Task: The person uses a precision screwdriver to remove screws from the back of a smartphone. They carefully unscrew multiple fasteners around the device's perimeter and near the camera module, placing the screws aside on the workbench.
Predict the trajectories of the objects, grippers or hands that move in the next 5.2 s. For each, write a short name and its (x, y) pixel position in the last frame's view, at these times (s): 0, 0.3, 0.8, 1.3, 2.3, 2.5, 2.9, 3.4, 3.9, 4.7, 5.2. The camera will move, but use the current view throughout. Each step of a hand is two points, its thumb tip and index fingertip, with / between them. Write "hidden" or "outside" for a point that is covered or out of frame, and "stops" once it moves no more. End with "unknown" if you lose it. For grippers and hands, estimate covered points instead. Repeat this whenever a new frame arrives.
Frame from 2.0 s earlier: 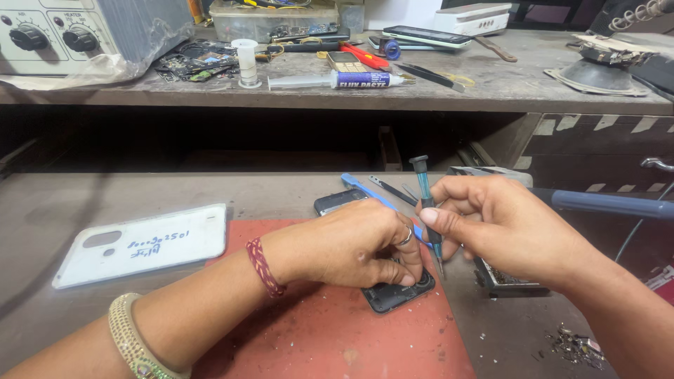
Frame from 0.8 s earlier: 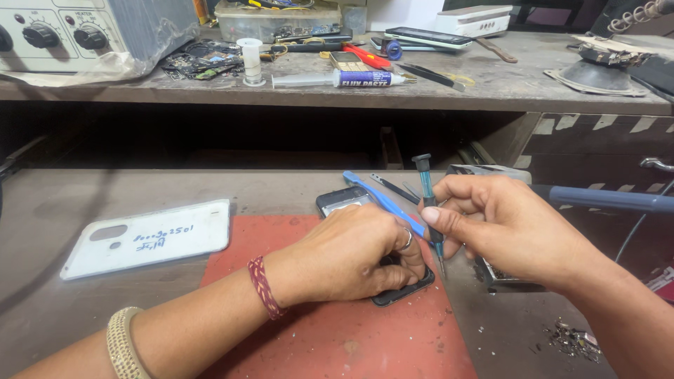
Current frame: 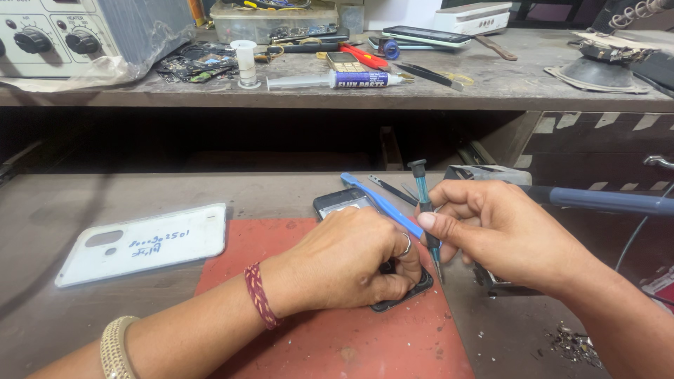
teal and black precision screwdriver: (428, 216) (429, 215) (429, 215) (427, 214) (425, 214) (423, 215) (414, 217) (411, 222) (425, 232) (431, 242) (434, 243)
left hand: (397, 284)/(400, 285) (399, 283)/(401, 283) (407, 289)/(399, 288) (399, 279)/(389, 285) (404, 279)/(400, 277) (401, 279)/(402, 278) (392, 274)/(393, 263) (392, 271)/(393, 259) (418, 197)/(420, 195) (444, 228)/(474, 215) (446, 231)/(464, 212)
right hand: (418, 222)/(421, 227) (421, 223)/(419, 223) (423, 222)/(421, 224) (417, 221)/(415, 220) (414, 221)/(418, 223) (416, 224)/(416, 226) (404, 223)/(406, 233) (402, 231)/(398, 236) (407, 248)/(416, 240) (436, 265)/(414, 249) (432, 268)/(417, 248)

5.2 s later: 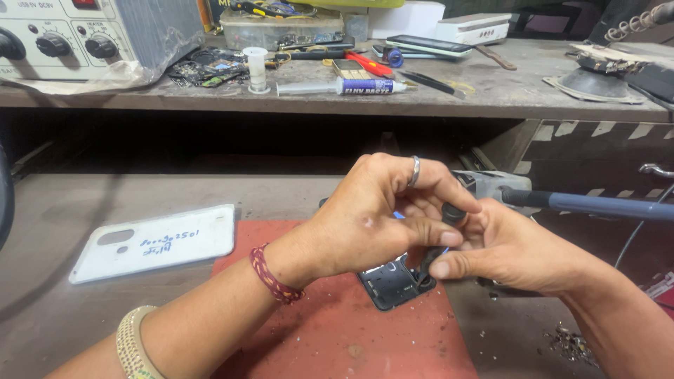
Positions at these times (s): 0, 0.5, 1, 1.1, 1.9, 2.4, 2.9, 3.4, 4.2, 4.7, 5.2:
teal and black precision screwdriver: (438, 245) (436, 242) (437, 237) (435, 241) (426, 239) stops
left hand: (450, 233)/(468, 216) (451, 232)/(463, 202) (445, 241)/(465, 198) (449, 235)/(465, 204) (440, 233)/(447, 191) (439, 239)/(449, 195) (444, 228)/(464, 200) (437, 231)/(457, 172) (431, 236)/(458, 171) (448, 237)/(453, 159) (428, 230)/(451, 169)
right hand: (435, 270)/(420, 250) (433, 271)/(422, 254) (431, 266)/(429, 239) (430, 273)/(421, 249) (430, 271)/(414, 241) (429, 273)/(419, 236) (438, 267)/(394, 203) (437, 259)/(449, 249) (436, 262)/(454, 244) (433, 265)/(432, 229) (435, 260)/(428, 257)

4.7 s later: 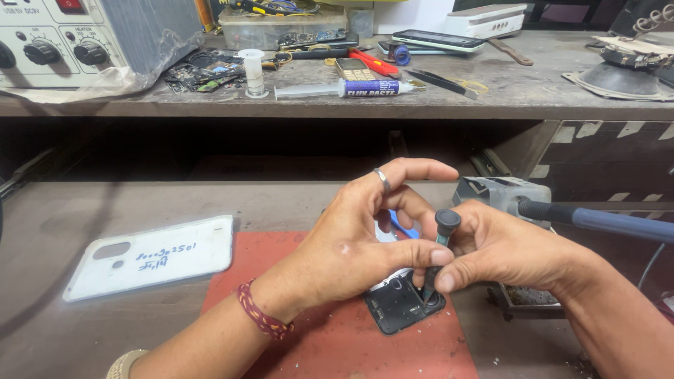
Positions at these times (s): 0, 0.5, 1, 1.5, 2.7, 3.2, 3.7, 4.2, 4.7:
teal and black precision screwdriver: (436, 257) (432, 254) (431, 255) (434, 234) (427, 217) (427, 217) (425, 220) (429, 222) (362, 223)
left hand: (450, 260)/(455, 172) (427, 251)/(452, 182) (439, 255)/(464, 216) (427, 231)/(447, 163) (395, 310)/(416, 272) (406, 306)/(425, 273) (403, 316)/(421, 280) (369, 280)/(377, 264) (283, 312)/(298, 300)
right hand: (436, 283)/(434, 242) (438, 278)/(430, 273) (433, 288)/(405, 236) (439, 256)/(428, 250) (426, 229)/(421, 228) (428, 228)/(419, 228) (425, 233)/(416, 231) (425, 239)/(423, 236) (366, 242)/(370, 241)

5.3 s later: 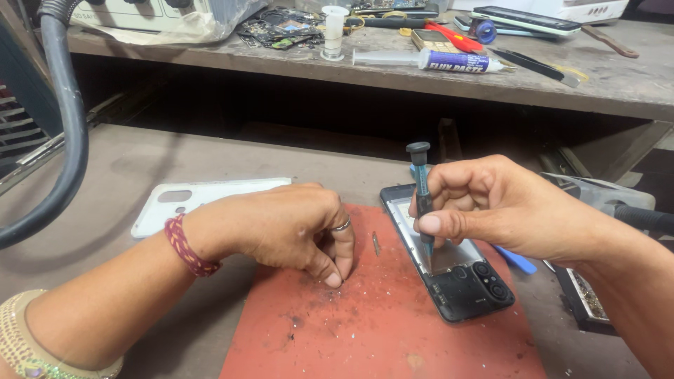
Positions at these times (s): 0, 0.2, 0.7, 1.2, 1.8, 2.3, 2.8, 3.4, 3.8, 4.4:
teal and black precision screwdriver: (424, 206) (441, 203) (485, 204) (483, 202) (485, 199) (492, 190) (478, 200) (476, 203) (480, 203) (496, 189)
left hand: (331, 288)/(339, 279) (354, 268)/(353, 263) (437, 264)/(441, 258) (453, 246)/(468, 243) (453, 252)/(464, 240) (456, 250)/(465, 242) (452, 244)/(458, 238) (442, 254)/(465, 243) (435, 250)/(455, 234) (478, 258)/(493, 250)
right hand: (425, 224)/(423, 227) (444, 224)/(451, 226) (486, 220)/(490, 219) (483, 217)/(478, 214) (482, 214)/(481, 214) (491, 206)/(499, 208) (476, 217)/(475, 215) (475, 220)/(472, 217) (478, 219)/(478, 217) (488, 194)/(500, 195)

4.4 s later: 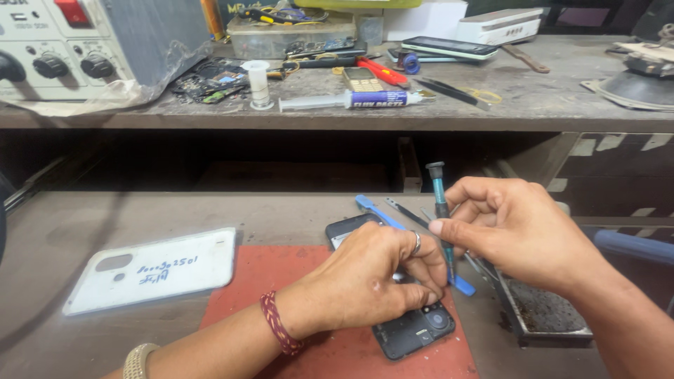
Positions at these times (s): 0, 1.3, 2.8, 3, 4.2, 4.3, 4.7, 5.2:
teal and black precision screwdriver: (443, 220) (439, 225) (432, 243) (436, 237) stops
black smartphone without back cover: (390, 284) (376, 275) stops
left hand: (428, 296)/(440, 287) (402, 306)/(414, 307) (394, 313)/(407, 303) (410, 324)/(413, 322) (407, 312)/(408, 308) (404, 312)/(404, 309) (406, 316)/(408, 311) (402, 310)/(407, 305)
right hand: (436, 226)/(449, 225) (425, 233)/(438, 233) (422, 248)/(432, 249) (422, 244)/(435, 242) stops

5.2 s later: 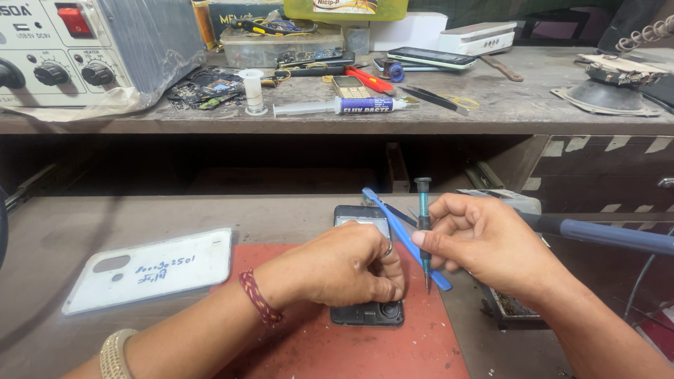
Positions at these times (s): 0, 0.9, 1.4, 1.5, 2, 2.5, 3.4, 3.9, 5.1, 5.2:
left hand: (391, 296)/(396, 291) (394, 303)/(395, 296) (400, 307)/(404, 297) (399, 304)/(401, 292) (395, 304)/(402, 293) (393, 302)/(399, 291) (395, 299)/(401, 301) (392, 293)/(393, 291) (381, 298)/(388, 292) (378, 300)/(385, 295)

